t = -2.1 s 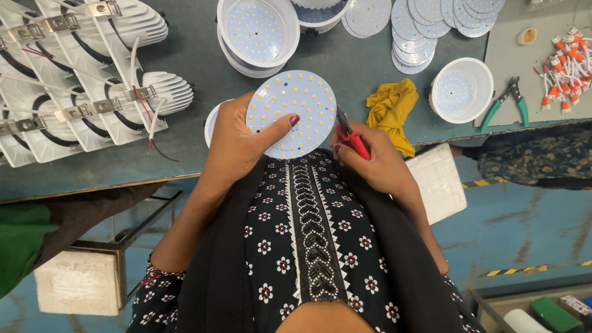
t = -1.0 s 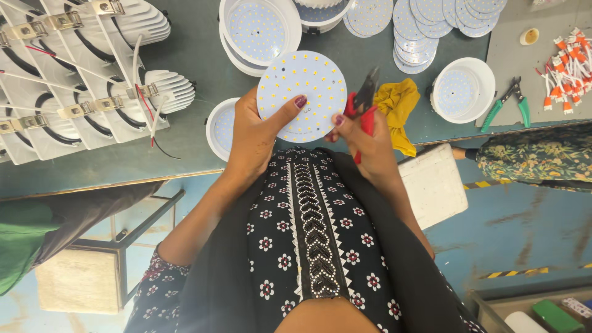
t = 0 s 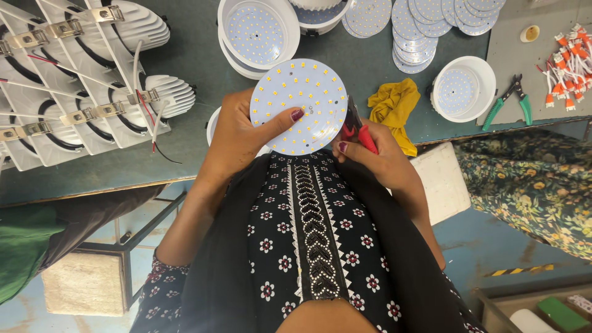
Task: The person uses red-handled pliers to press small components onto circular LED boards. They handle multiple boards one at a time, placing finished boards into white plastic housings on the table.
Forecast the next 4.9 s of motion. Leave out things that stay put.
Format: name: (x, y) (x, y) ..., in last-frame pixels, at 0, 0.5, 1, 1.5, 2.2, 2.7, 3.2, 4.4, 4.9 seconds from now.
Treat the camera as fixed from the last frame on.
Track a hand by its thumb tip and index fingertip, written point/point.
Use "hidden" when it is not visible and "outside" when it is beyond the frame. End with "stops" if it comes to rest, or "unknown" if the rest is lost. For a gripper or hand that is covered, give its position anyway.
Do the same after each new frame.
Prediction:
red-handled pliers: (358, 130) (357, 134) (352, 130) (352, 131) (351, 129) (350, 132) (350, 133) (366, 103) (369, 106)
round LED board: (299, 106) (295, 110) (291, 108) (291, 109) (291, 110) (290, 111) (290, 112) (300, 91) (288, 115)
right hand: (343, 145)/(338, 141) (342, 153)/(335, 149) (342, 149)/(333, 145) (341, 147)/(334, 146) (340, 146)/(332, 143) (340, 148)/(333, 146) (339, 148)/(336, 150) (350, 110)/(346, 104) (349, 122)/(341, 127)

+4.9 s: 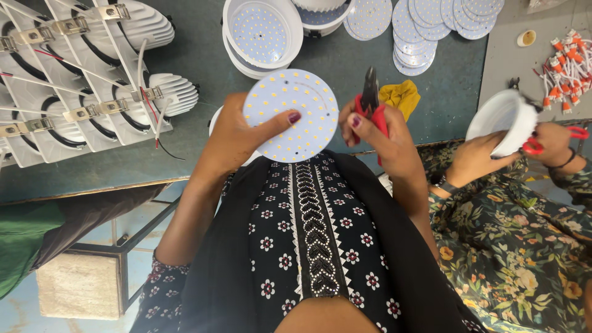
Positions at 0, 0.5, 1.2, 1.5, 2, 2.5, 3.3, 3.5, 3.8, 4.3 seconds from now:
red-handled pliers: (370, 106) (352, 133) (350, 136) (351, 137) (351, 137) (353, 127) (362, 106) (354, 111) (359, 108) (366, 125)
round LED board: (290, 115) (292, 114) (291, 116) (291, 115) (290, 116) (293, 107) (302, 93) (296, 105) (304, 97) (343, 117)
left hand: (295, 121)/(297, 112) (293, 119)/(297, 110) (295, 121)/(298, 113) (297, 119)/(297, 111) (296, 119)/(297, 112) (294, 110)/(297, 101) (246, 72)/(290, 76) (269, 94)/(290, 96) (273, 112)/(279, 113) (331, 94)/(330, 89)
right hand: (350, 122)/(342, 127) (340, 145)/(334, 149) (335, 146)/(334, 150) (331, 148)/(333, 144) (332, 143)/(346, 143) (341, 135)/(333, 137) (344, 119)/(338, 115) (342, 120)/(341, 117) (346, 113)/(345, 110) (354, 121)/(355, 122)

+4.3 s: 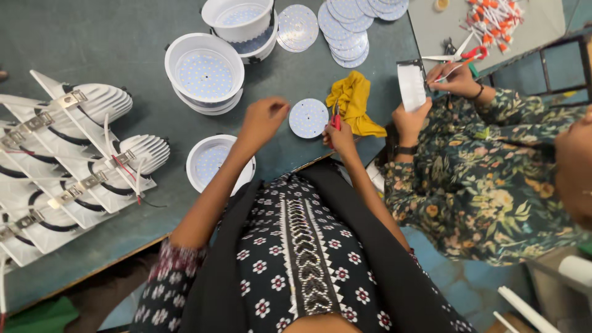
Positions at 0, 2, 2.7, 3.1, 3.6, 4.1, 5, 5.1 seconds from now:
red-handled pliers: (336, 121) (351, 139) (348, 131) (341, 149) (339, 158) (337, 156) stops
round LED board: hidden (338, 40) (299, 116) (284, 128) stops
left hand: (292, 103)/(291, 99) (345, 70)/outside (299, 120)/(302, 112) (283, 131)/(288, 120) stops
right hand: (324, 121)/(325, 122) (338, 135)/(336, 131) (345, 130)/(337, 120) (329, 166)/(323, 165) (327, 170)/(321, 171) (325, 168)/(321, 167) (325, 160)/(333, 157) (328, 158)/(335, 157)

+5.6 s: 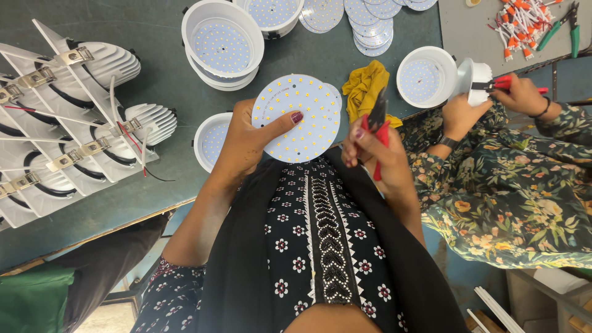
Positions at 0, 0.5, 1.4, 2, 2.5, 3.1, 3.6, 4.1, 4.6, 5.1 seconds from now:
red-handled pliers: (376, 128) (356, 123) (340, 147) (340, 144) (340, 145) (342, 142) (353, 125) (340, 130) (338, 142) (341, 141)
round LED board: (296, 118) (301, 99) (286, 119) (286, 118) (287, 119) (287, 121) (297, 137) (287, 99) (288, 104) (290, 106)
left hand: (299, 120)/(302, 109) (292, 108)/(295, 93) (290, 125)/(293, 113) (291, 125)/(294, 111) (292, 127)/(295, 116) (296, 129)/(299, 119) (297, 140)/(301, 127) (292, 115)/(294, 98) (294, 120)/(295, 103) (298, 123)/(300, 109)
right hand: (351, 131)/(348, 135) (344, 123)/(343, 121) (329, 162)/(323, 163) (326, 156)/(321, 157) (324, 153)/(322, 155) (330, 145)/(339, 152) (325, 137)/(321, 136) (325, 134)/(317, 135) (324, 153)/(317, 152) (324, 151)/(321, 152)

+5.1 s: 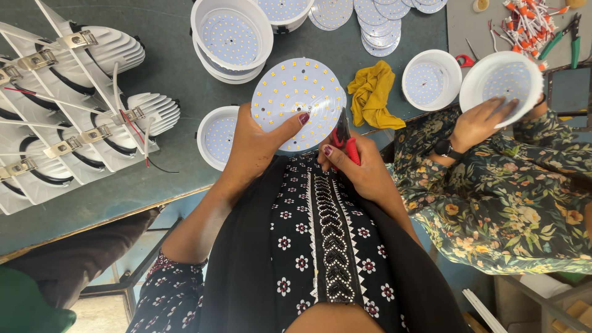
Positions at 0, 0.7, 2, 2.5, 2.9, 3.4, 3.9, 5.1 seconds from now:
red-handled pliers: (345, 141) (349, 139) (340, 154) (339, 154) (339, 156) (340, 155) (366, 133) (362, 134)
round LED board: (297, 104) (301, 104) (287, 133) (286, 134) (285, 133) (285, 132) (289, 131) (320, 106)
left hand: (304, 120)/(306, 106) (309, 120)/(309, 105) (293, 117)/(300, 101) (292, 118)/(299, 102) (290, 118)/(299, 104) (291, 118)/(301, 102) (293, 116)/(302, 102) (329, 118)/(322, 63)
right hand: (328, 150)/(324, 150) (335, 141)/(335, 156) (328, 164)/(324, 169) (324, 165)/(326, 168) (318, 168)/(326, 166) (324, 159)/(328, 158) (345, 140)/(338, 142) (348, 115)/(344, 112)

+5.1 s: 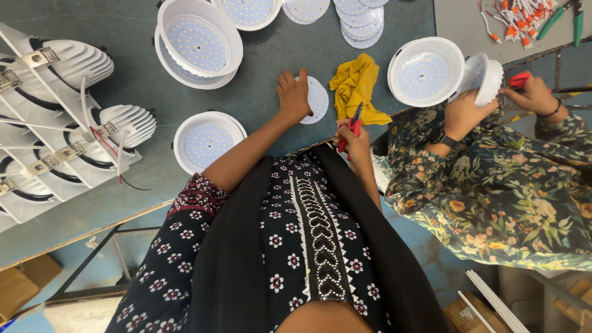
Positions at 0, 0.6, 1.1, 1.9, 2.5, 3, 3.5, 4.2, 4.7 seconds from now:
red-handled pliers: (352, 128) (345, 86) (346, 85) outside outside outside outside outside (324, 33)
round LED board: hidden (305, 79) (317, 75) outside outside hidden hidden hidden hidden
round LED board: (307, 100) (304, 77) (316, 73) outside outside hidden hidden hidden hidden
small stack of round LED boards: (306, 6) (306, 6) outside outside outside hidden hidden hidden hidden
fanned pile of round LED boards: (363, 11) (363, 11) (363, 11) (363, 11) (363, 11) (363, 11) (377, 3) (349, 20) (303, 65)
left hand: (318, 111)/(307, 55) (325, 83)/(322, 63) unknown
right hand: (335, 109)/(332, 106) (319, 76)/(326, 71) (320, 63)/(324, 65) outside outside outside outside (491, 104)/(521, 98) (399, 42)/(412, 33)

